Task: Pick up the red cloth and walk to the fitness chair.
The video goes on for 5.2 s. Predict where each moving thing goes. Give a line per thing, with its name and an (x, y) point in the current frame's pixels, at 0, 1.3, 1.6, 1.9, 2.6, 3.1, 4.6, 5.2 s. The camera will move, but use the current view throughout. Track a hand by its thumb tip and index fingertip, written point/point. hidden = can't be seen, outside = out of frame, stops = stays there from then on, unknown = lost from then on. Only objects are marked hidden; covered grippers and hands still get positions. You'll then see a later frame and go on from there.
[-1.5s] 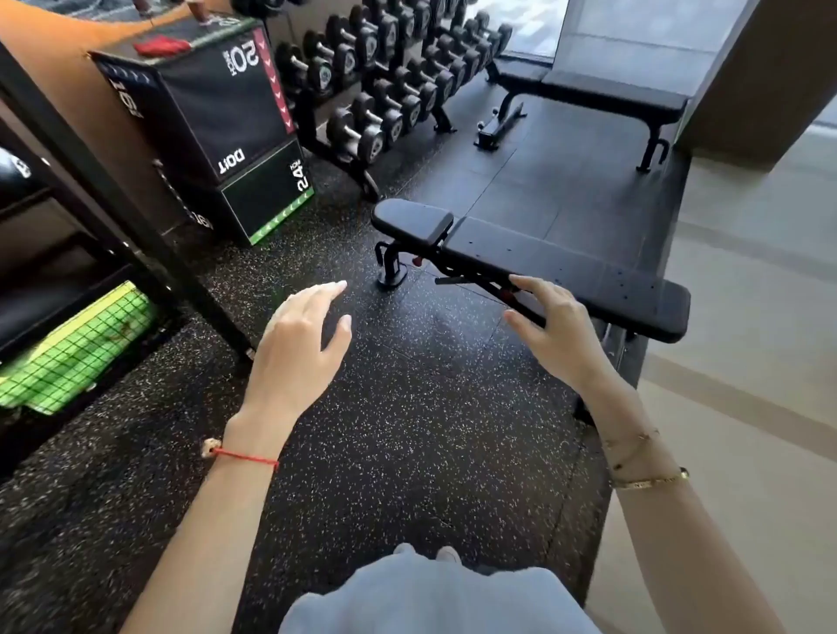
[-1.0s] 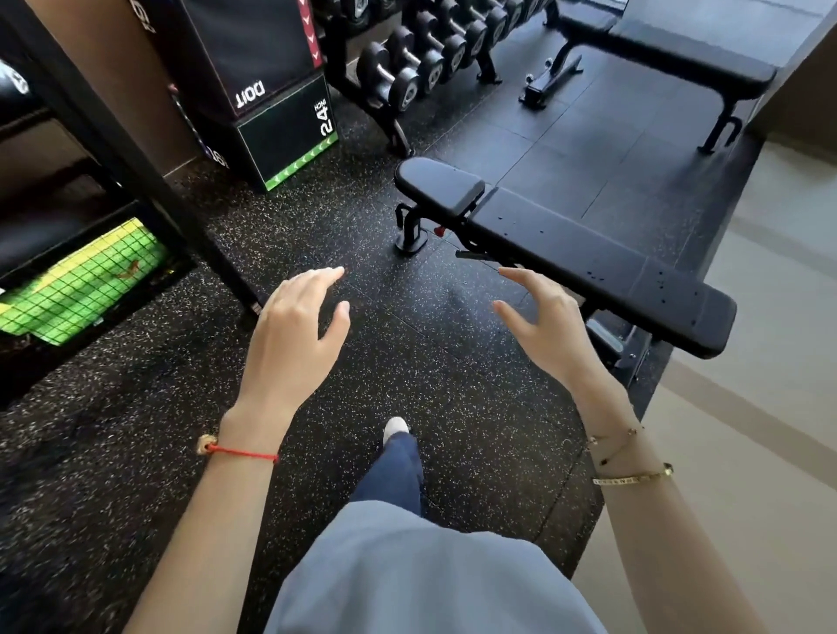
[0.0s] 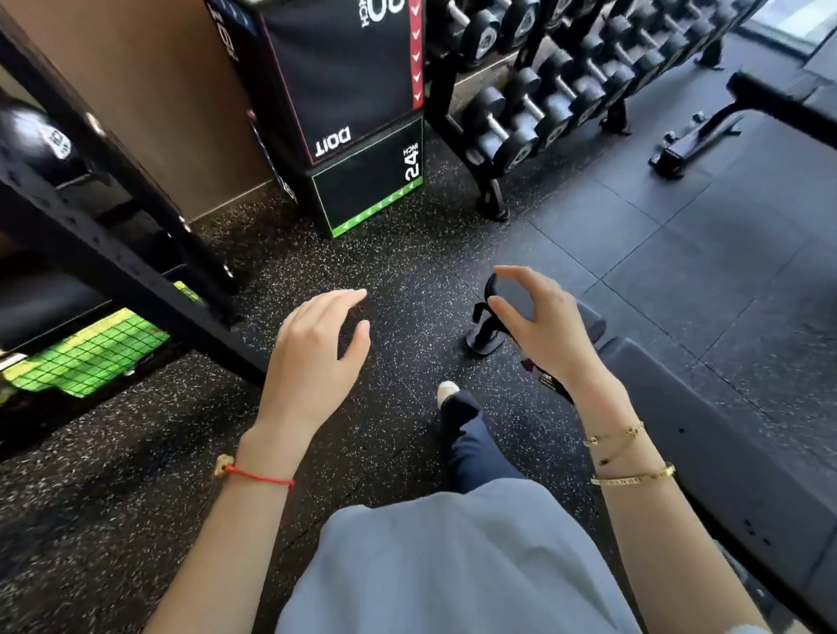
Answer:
red cloth: outside outside outside outside outside outside (383, 76) (452, 181)
left hand: (361, 324)/(362, 294) outside outside outside outside outside (356, 35)/(371, 34) (422, 131)/(437, 131)
right hand: (492, 298)/(496, 270) outside outside outside outside outside (385, 65)/(395, 62) (460, 167)/(473, 171)

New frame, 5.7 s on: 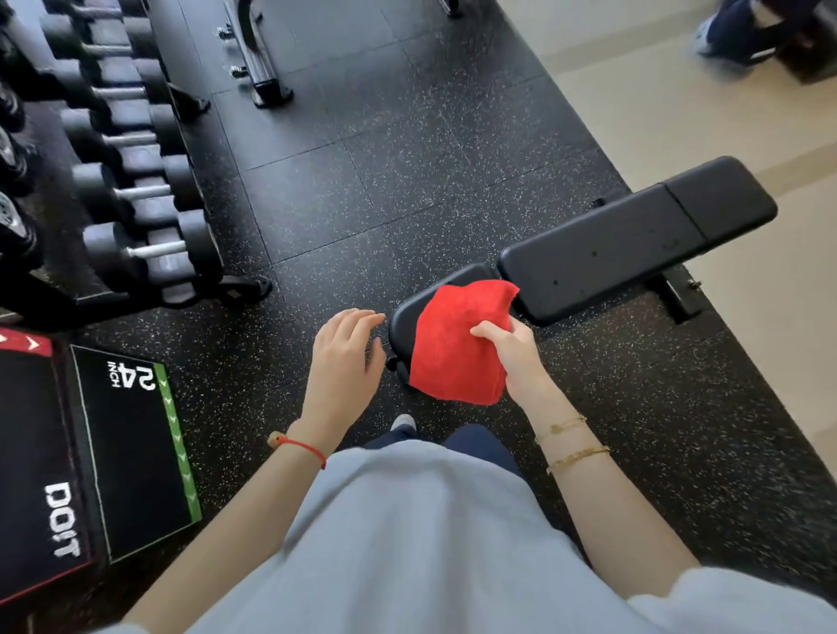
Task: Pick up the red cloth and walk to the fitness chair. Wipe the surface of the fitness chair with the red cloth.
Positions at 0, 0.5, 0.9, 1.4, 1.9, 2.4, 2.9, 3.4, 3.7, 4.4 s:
red cloth: (460, 341) (506, 283) (501, 300) (480, 320) (484, 320) (477, 295) (473, 305) (465, 312) (441, 315) (468, 330)
left hand: (371, 342)/(376, 320) (422, 298)/(421, 280) (437, 315)/(434, 302) (429, 335)/(427, 323) (429, 338)/(427, 327) (431, 337)/(428, 329) (427, 337)/(422, 328) (415, 344)/(405, 331) stops
right hand: (470, 329)/(470, 318) (505, 278)/(504, 267) (500, 295)/(496, 288) (482, 314)/(484, 287) (469, 329)/(463, 305) (474, 300)/(469, 281) (466, 309)/(457, 290) (461, 315)/(448, 300) (428, 318)/(417, 302) (461, 336)/(448, 320)

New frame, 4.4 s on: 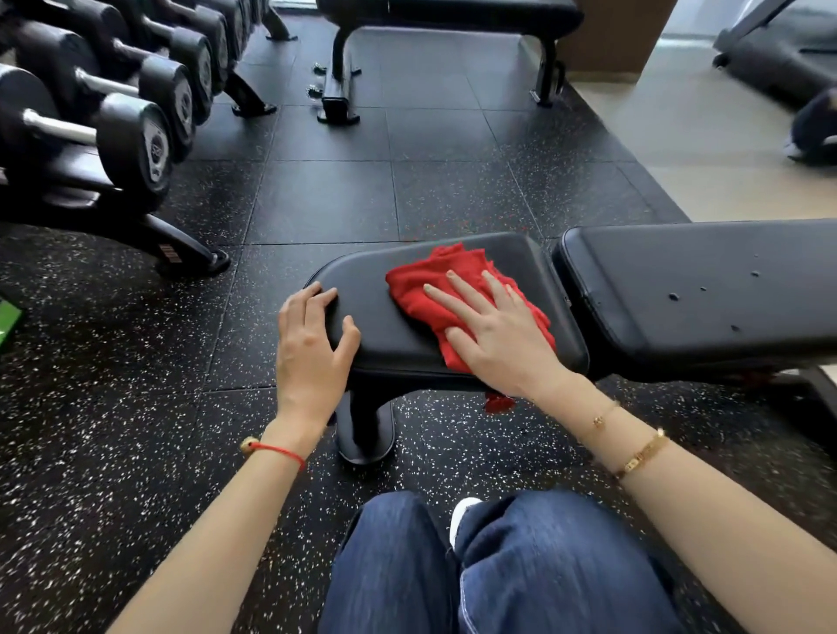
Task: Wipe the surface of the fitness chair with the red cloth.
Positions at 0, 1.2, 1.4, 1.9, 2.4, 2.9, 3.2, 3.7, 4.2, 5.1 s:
red cloth: (467, 305) (438, 291) (458, 261) (459, 265) (477, 296) (472, 298) (504, 252) (507, 265) (515, 314) (476, 257)
left hand: (345, 321)/(329, 294) (341, 322)/(320, 295) (333, 331)/(316, 300) (334, 334)/(317, 301) (370, 320)/(360, 286) (380, 319)/(372, 292) stops
right hand: (450, 328)/(430, 287) (424, 316)/(398, 277) (432, 270)/(419, 236) (438, 275)/(423, 241) (463, 321)/(442, 280) (454, 324)/(434, 282) (472, 254)/(468, 223) (503, 281)/(491, 247) (500, 335)/(481, 295) (441, 268)/(434, 234)

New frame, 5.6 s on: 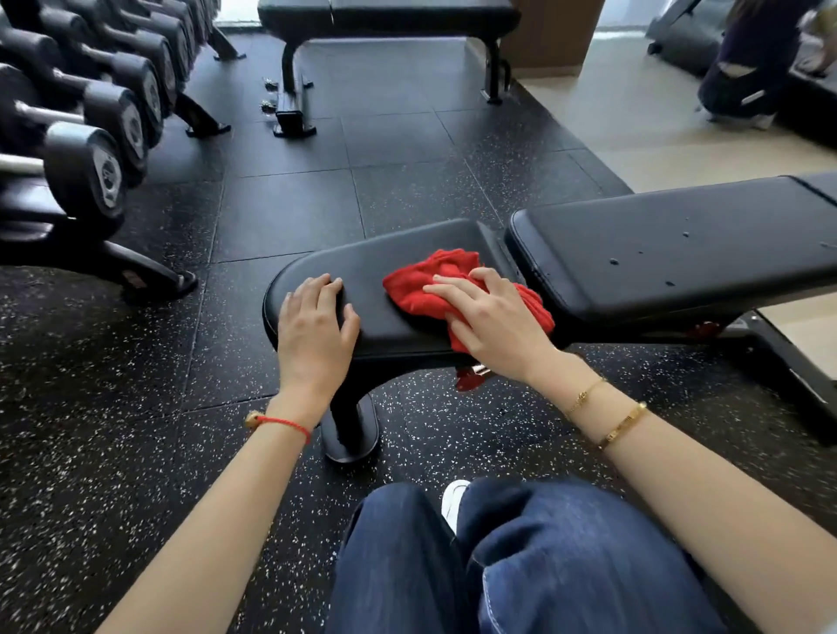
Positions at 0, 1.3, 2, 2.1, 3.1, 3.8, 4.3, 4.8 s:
red cloth: (464, 298) (612, 228) (611, 220) (600, 219) (645, 229) (627, 217) (642, 222) (628, 242)
left hand: (344, 308)/(334, 286) (526, 285)/(517, 265) (546, 272)/(529, 250) (553, 270)/(535, 248) (569, 275)/(550, 256) stops
right hand: (451, 314)/(431, 283) (591, 242)/(575, 214) (587, 227)/(572, 201) (577, 229)/(560, 203) (623, 244)/(606, 214) (603, 228)/(587, 201) (620, 234)/(603, 207) (618, 261)/(594, 232)

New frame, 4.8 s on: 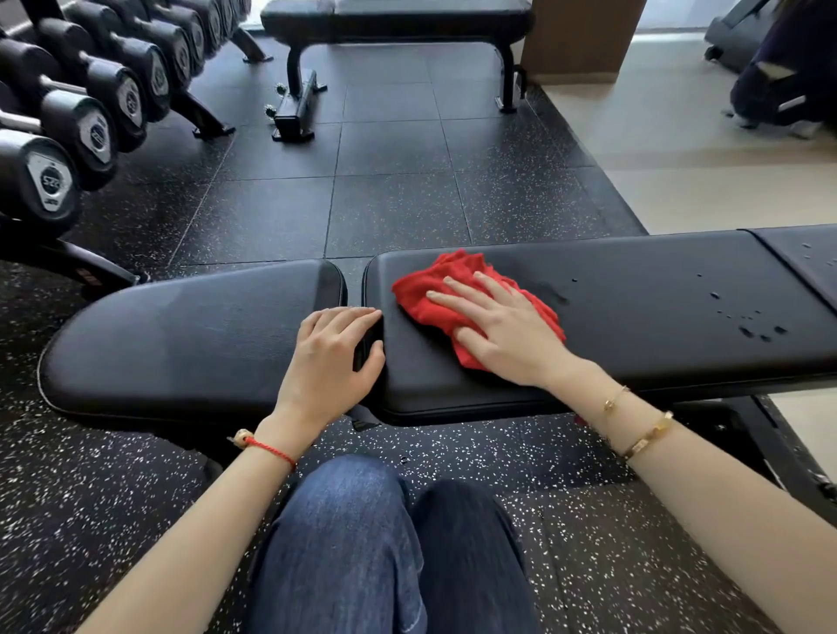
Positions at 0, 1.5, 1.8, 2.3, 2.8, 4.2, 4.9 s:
red cloth: (475, 307) (546, 285) (525, 318) (523, 293) (549, 278) (585, 289) (593, 267)
left hand: (377, 343)/(377, 320) (421, 334)/(422, 307) (439, 340)/(433, 314) (438, 342)/(435, 315) (436, 345)/(432, 316) (491, 342)/(485, 324) (483, 343)/(485, 323)
right hand: (460, 329)/(435, 291) (513, 297)/(505, 261) (500, 341)/(479, 299) (495, 312)/(477, 273) (516, 290)/(505, 255) (552, 296)/(549, 261) (562, 281)/(547, 247)

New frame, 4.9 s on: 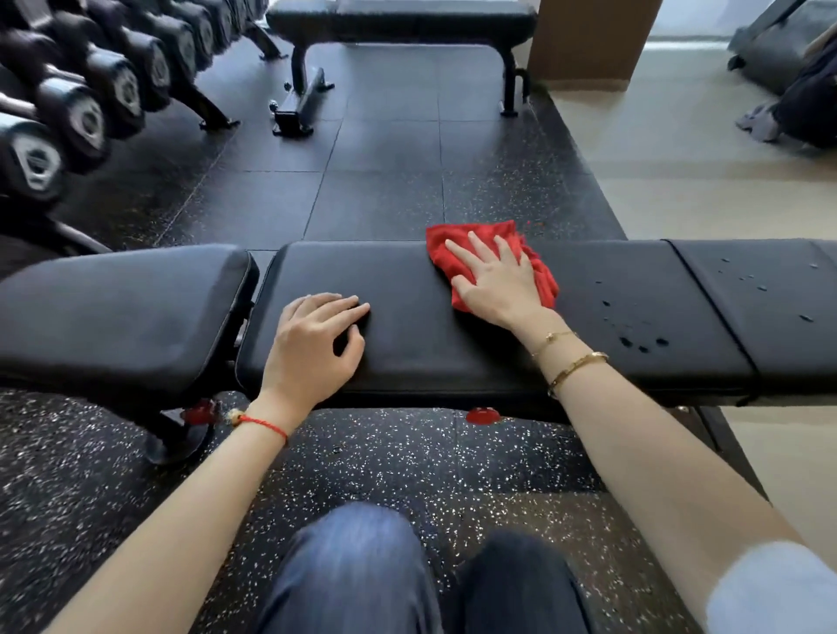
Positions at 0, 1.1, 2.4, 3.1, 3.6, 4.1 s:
red cloth: (489, 265) (517, 296) (521, 286) (530, 276) (533, 290) (526, 314)
left hand: (352, 330)/(362, 312) (381, 338)/(373, 313) stops
right hand: (454, 277)/(447, 243) (493, 316)/(477, 279) (493, 300)/(482, 263) (495, 287)/(488, 251) (505, 306)/(493, 269) (504, 338)/(485, 297)

